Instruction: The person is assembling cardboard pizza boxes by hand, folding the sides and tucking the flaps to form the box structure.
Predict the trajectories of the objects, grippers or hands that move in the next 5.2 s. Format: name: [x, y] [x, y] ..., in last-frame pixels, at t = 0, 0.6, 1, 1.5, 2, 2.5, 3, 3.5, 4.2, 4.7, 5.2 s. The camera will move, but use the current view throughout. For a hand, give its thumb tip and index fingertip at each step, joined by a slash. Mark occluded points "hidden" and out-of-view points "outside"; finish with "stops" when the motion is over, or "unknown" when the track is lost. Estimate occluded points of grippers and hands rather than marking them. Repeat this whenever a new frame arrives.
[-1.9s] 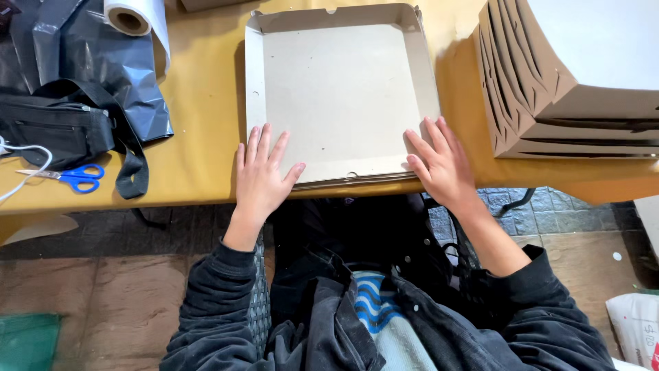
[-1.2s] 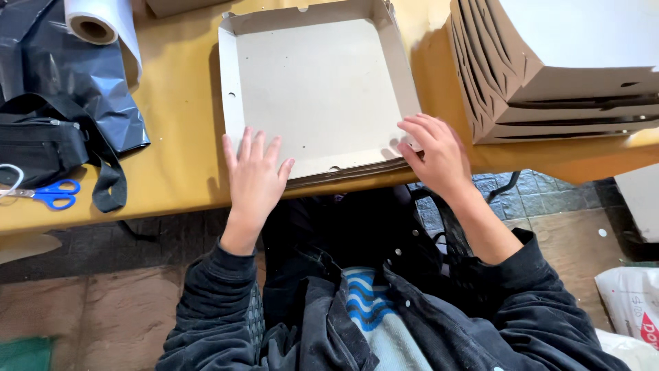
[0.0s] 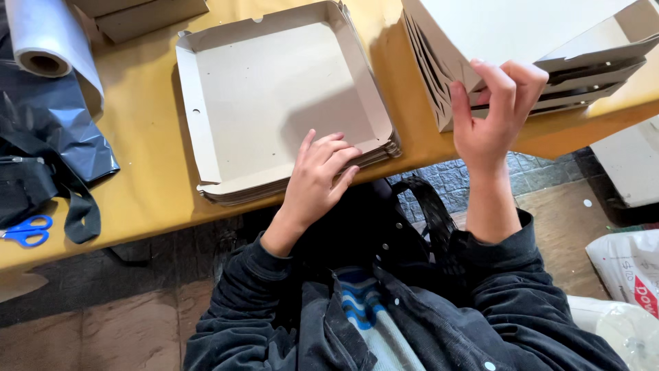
cardboard pizza box tray: [510, 23] [307, 47] [271, 99] [270, 99] [268, 99] [272, 100] [292, 110] [272, 107] [265, 105] stops
left hand: [356, 168]/[359, 155] [348, 173]/[354, 162] [363, 150]/[365, 142] [361, 151]/[360, 140] [361, 145]/[355, 141] [383, 168]/[371, 152] [363, 206]/[354, 203] [255, 197]/[247, 200] [277, 181]/[271, 169] [352, 157]/[351, 141] [351, 149]/[352, 135]
right hand: [459, 77]/[472, 66] [375, 128]/[384, 108] [366, 160]/[370, 145] [369, 161]/[366, 142] [371, 160]/[366, 141] [375, 156]/[373, 142] [387, 143]/[376, 132] [380, 138]/[376, 124] [364, 142]/[363, 137] [358, 153]/[355, 147] [358, 152]/[352, 140]

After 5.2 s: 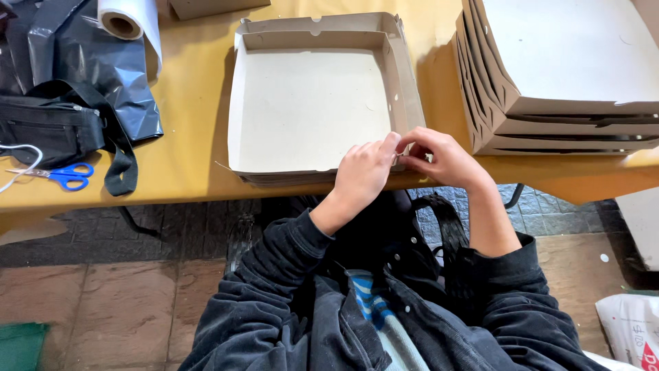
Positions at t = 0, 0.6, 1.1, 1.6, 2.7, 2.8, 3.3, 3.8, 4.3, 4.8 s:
cardboard pizza box tray: [316, 103] [321, 104] [339, 114] [321, 97] [312, 101] [311, 102] [311, 101] [319, 107] [321, 111] [322, 91]
left hand: [391, 157]/[395, 144] [406, 176]/[400, 169] [360, 209]/[359, 201] [263, 167]/[257, 164] [387, 162]/[389, 149] [390, 162]/[393, 149] [383, 156]/[391, 147] [383, 179]/[391, 178] [304, 176]/[314, 170] [250, 138]/[258, 137]
right hand: [400, 161]/[396, 149] [421, 140]/[409, 143] [437, 139]/[421, 133] [431, 141]/[422, 132] [399, 162]/[395, 152] [399, 165]/[395, 153] [399, 171]/[395, 157] [420, 140]/[407, 143] [422, 133]/[414, 130] [417, 141]/[415, 137]

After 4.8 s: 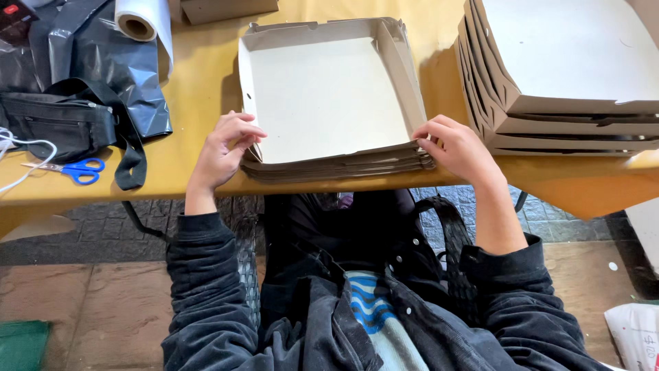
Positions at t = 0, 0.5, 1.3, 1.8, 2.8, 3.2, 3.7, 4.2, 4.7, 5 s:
left hand: [257, 138]/[264, 137] [309, 143]/[314, 139] [392, 153]/[396, 144] [387, 153]/[387, 145] [286, 146]/[284, 134] [299, 156]/[286, 137] [293, 162]/[275, 138] stops
right hand: [420, 143]/[418, 138] [409, 152]/[411, 146] [404, 161]/[403, 147] [409, 159]/[411, 147] [421, 144]/[422, 138] [421, 142]/[425, 139] [414, 160]/[420, 145] [381, 152]/[379, 141] [379, 155]/[380, 134] [381, 155]/[381, 131]

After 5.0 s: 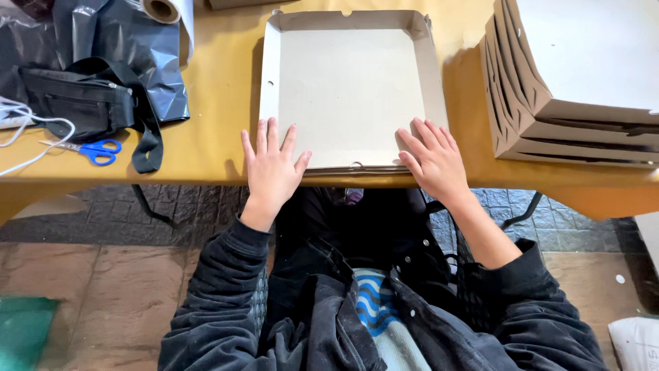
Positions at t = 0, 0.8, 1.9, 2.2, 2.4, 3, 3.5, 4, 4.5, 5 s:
cardboard pizza box tray: [599, 52] [625, 55] [650, 48] [645, 49] [640, 54] [648, 49] [645, 46] outside [541, 46] [394, 60]
left hand: [310, 153]/[294, 129] [485, 128]/[491, 112] [546, 46]/[555, 52] [551, 57]/[554, 63] [549, 79]/[541, 81] [567, 63]/[567, 69] [582, 64]/[568, 65] [575, 65]/[581, 38] [445, 103]/[436, 87] [325, 148]/[313, 132]
right hand: [399, 154]/[399, 130] [558, 108]/[561, 100] [570, 105]/[585, 84] [570, 106]/[585, 87] [563, 107]/[577, 88] [567, 106]/[588, 84] [565, 107]/[580, 93] [563, 106]/[579, 88] [548, 116]/[562, 116] [506, 119]/[550, 95]

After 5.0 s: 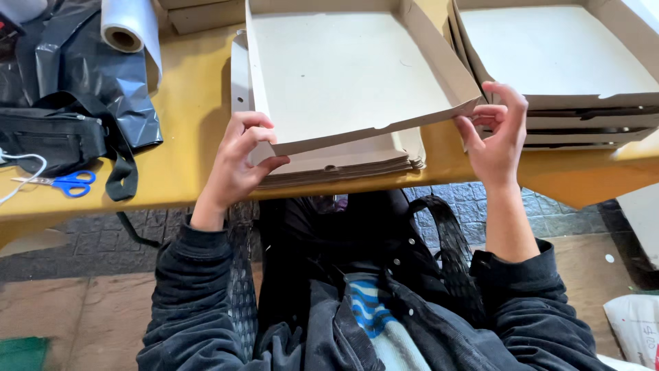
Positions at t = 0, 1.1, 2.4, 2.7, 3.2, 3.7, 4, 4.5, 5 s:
cardboard pizza box tray: [350, 67] [313, 95] [314, 88] [313, 88] [310, 89] [313, 103] [313, 102] [317, 90] [318, 90]
left hand: [289, 157]/[275, 142] [255, 170]/[252, 167] [394, 136]/[393, 126] [392, 133]/[393, 131] [395, 145]/[390, 141] [370, 182]/[361, 177] [313, 181]/[308, 179] [246, 156]/[248, 153] [241, 156]/[253, 151]
right hand: [461, 113]/[494, 88] [405, 150]/[397, 133] [399, 133]/[395, 108] [399, 134]/[393, 113] [414, 122]/[401, 121] [406, 118]/[402, 110] [414, 120]/[412, 112] [398, 142]/[398, 137] [395, 150]/[393, 140]

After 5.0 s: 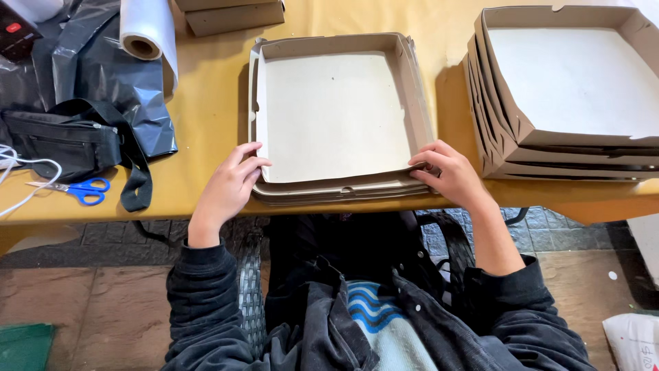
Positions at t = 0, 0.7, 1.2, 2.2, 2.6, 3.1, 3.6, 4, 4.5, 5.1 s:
left hand: [257, 173]/[269, 168] [404, 172]/[406, 165] [413, 163]/[412, 158] [416, 166]/[413, 160] [419, 178]/[413, 172] [378, 214]/[367, 206] [292, 191]/[290, 189] [259, 158]/[267, 153] [400, 168]/[401, 159] [413, 162]/[413, 150]
right hand: [412, 174]/[411, 164] [418, 160]/[415, 152] [417, 159]/[416, 146] [425, 155]/[420, 140] [435, 150]/[421, 150] [428, 153]/[422, 152] [430, 152]/[426, 147] [419, 159]/[417, 156] [416, 163]/[415, 158] [424, 156]/[421, 147]

